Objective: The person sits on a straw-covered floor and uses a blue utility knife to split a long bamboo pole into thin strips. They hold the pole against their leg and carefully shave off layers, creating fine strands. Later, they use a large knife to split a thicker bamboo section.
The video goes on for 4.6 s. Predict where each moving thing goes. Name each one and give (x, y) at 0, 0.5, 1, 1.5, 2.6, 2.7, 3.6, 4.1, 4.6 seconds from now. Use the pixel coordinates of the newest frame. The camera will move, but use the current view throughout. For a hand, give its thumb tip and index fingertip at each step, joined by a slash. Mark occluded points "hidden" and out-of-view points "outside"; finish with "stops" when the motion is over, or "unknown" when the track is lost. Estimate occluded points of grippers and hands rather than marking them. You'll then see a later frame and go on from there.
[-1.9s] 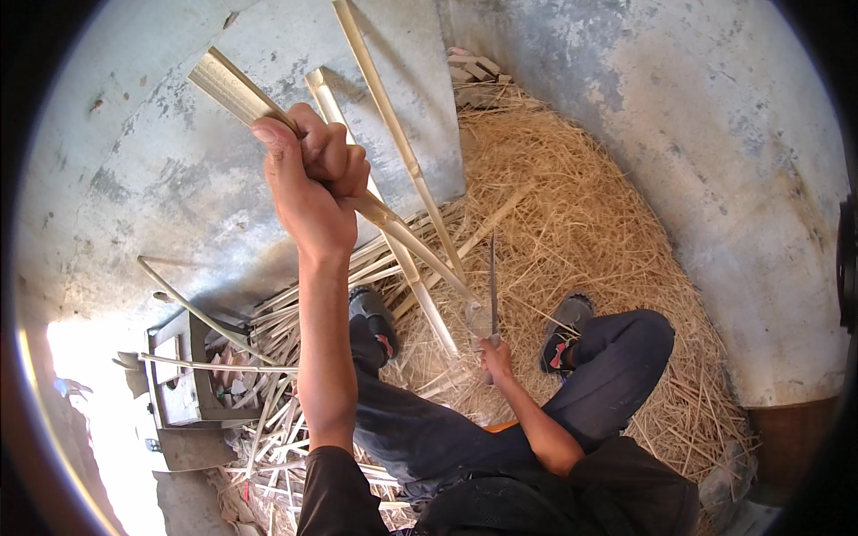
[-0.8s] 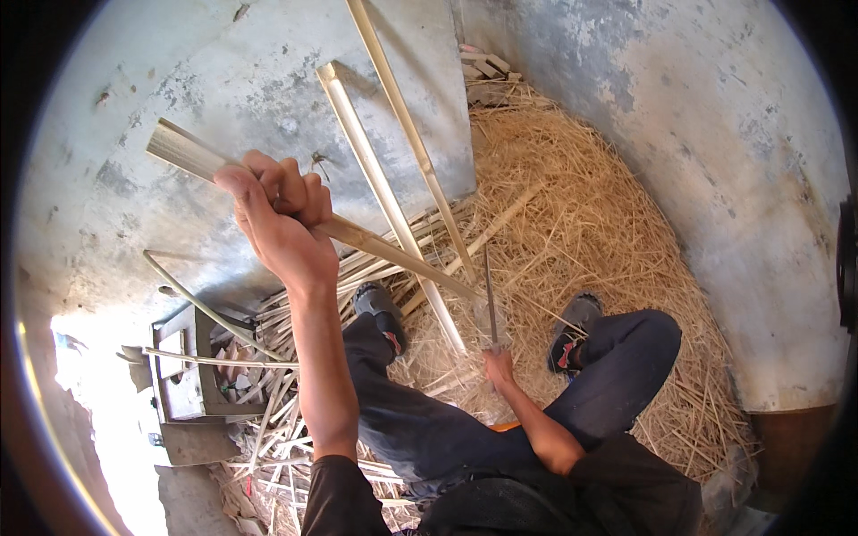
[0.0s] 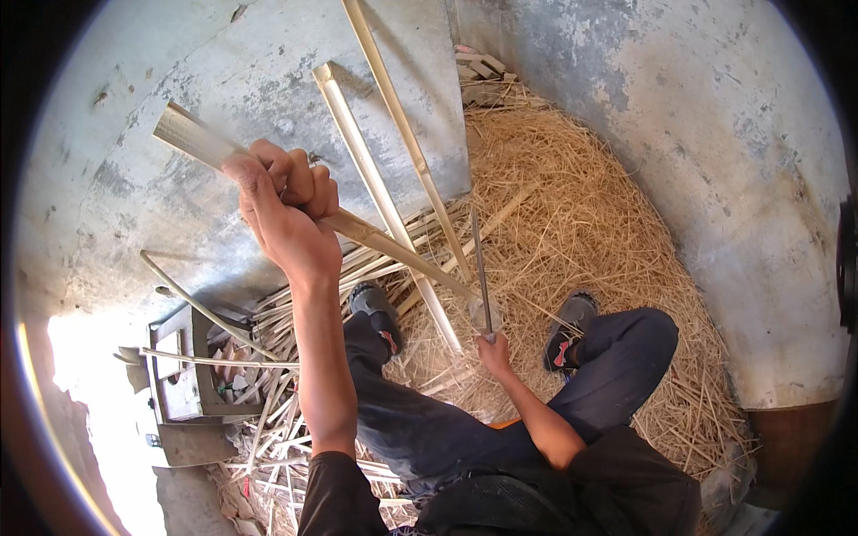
long split bamboo strip: (351, 226) (318, 250) (244, 257) (288, 239) (386, 329) (389, 336) (484, 306) (505, 305) (498, 293)
large machete knife: (483, 284) (484, 314) (518, 297) (535, 259) (610, 269) (612, 269) (620, 200) (440, 320) (458, 246)
left hand: (218, 164)/(278, 191) (185, 204)/(231, 225) unknown
right hand: (478, 339)/(480, 349) (481, 343)/(486, 347) (502, 335)/(503, 342) (509, 299)/(498, 300) (576, 275)/(573, 284) (576, 276)/(573, 288) (576, 305)/(572, 310) (550, 335)/(553, 319) (557, 284)/(556, 270)

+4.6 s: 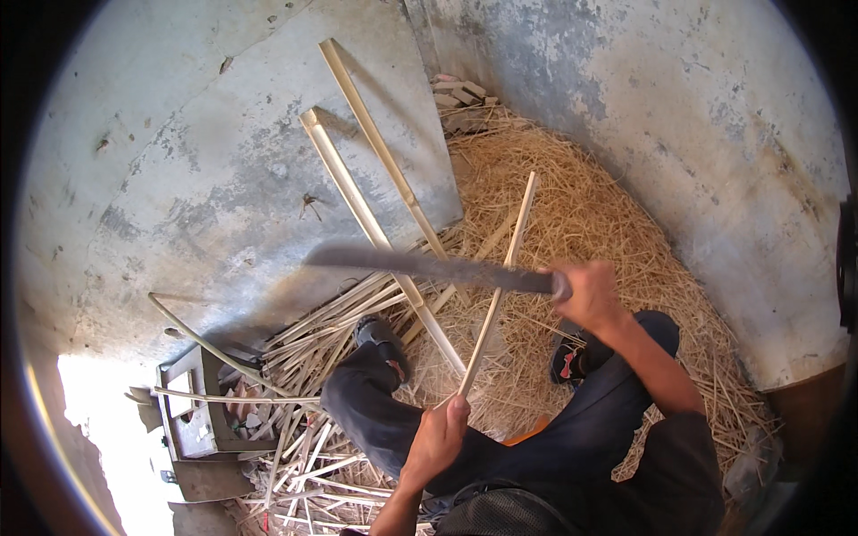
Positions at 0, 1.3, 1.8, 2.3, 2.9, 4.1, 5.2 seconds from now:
long split bamboo strip: (492, 311) (403, 310) (337, 314) (237, 315) (421, 173) (445, 186) (391, 214)
large machete knife: (449, 271) (600, 146) (663, 159) (668, 157) (580, 243) (508, 286) (481, 314)
left hand: (460, 395)/(463, 415) (372, 409)/(389, 433) unknown
right hand: (548, 296)/(545, 283) (619, 208)/(636, 224) (657, 222)/(666, 244) (659, 242)/(660, 260) (570, 320)/(570, 329) (516, 327)/(496, 350) (494, 339)/(489, 364)

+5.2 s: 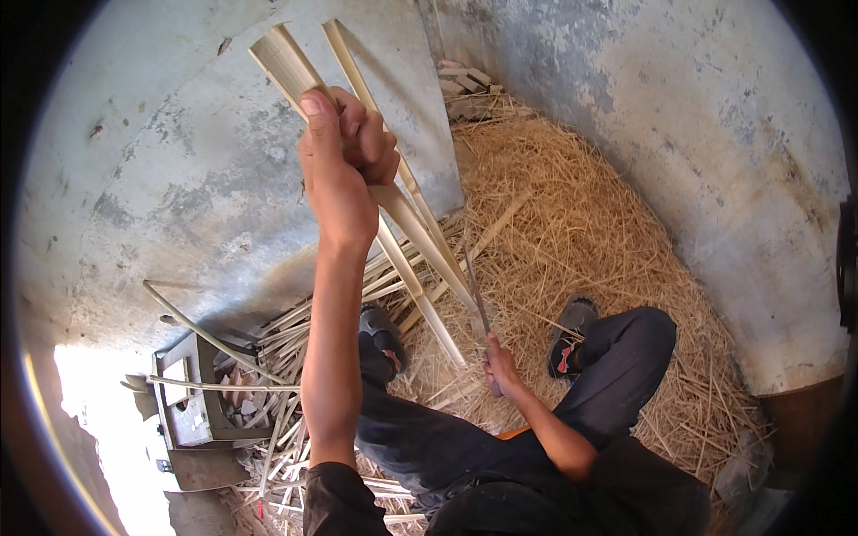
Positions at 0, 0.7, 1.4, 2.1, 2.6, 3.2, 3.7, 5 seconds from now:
long split bamboo strip: (395, 205) (391, 212) (386, 215) (383, 223) (376, 223) (372, 225) (384, 221) (369, 235)
large machete knife: (480, 306) (484, 312) (486, 312) (496, 276) (490, 286) (487, 280) (489, 280) (484, 302)
left hand: (298, 91)/(347, 137) (289, 103)/(342, 146) (286, 104)/(337, 150) (258, 125)/(314, 167) (258, 128)/(307, 167) (260, 126)/(307, 167) (275, 114)/(323, 161) (242, 153)/(294, 190)
right hand: (492, 331)/(487, 356) (492, 338)/(490, 363) (491, 336)/(490, 360) (491, 322)/(492, 343) (487, 332)/(490, 350) (484, 332)/(484, 350) (486, 330)/(486, 347) (474, 350)/(478, 357)

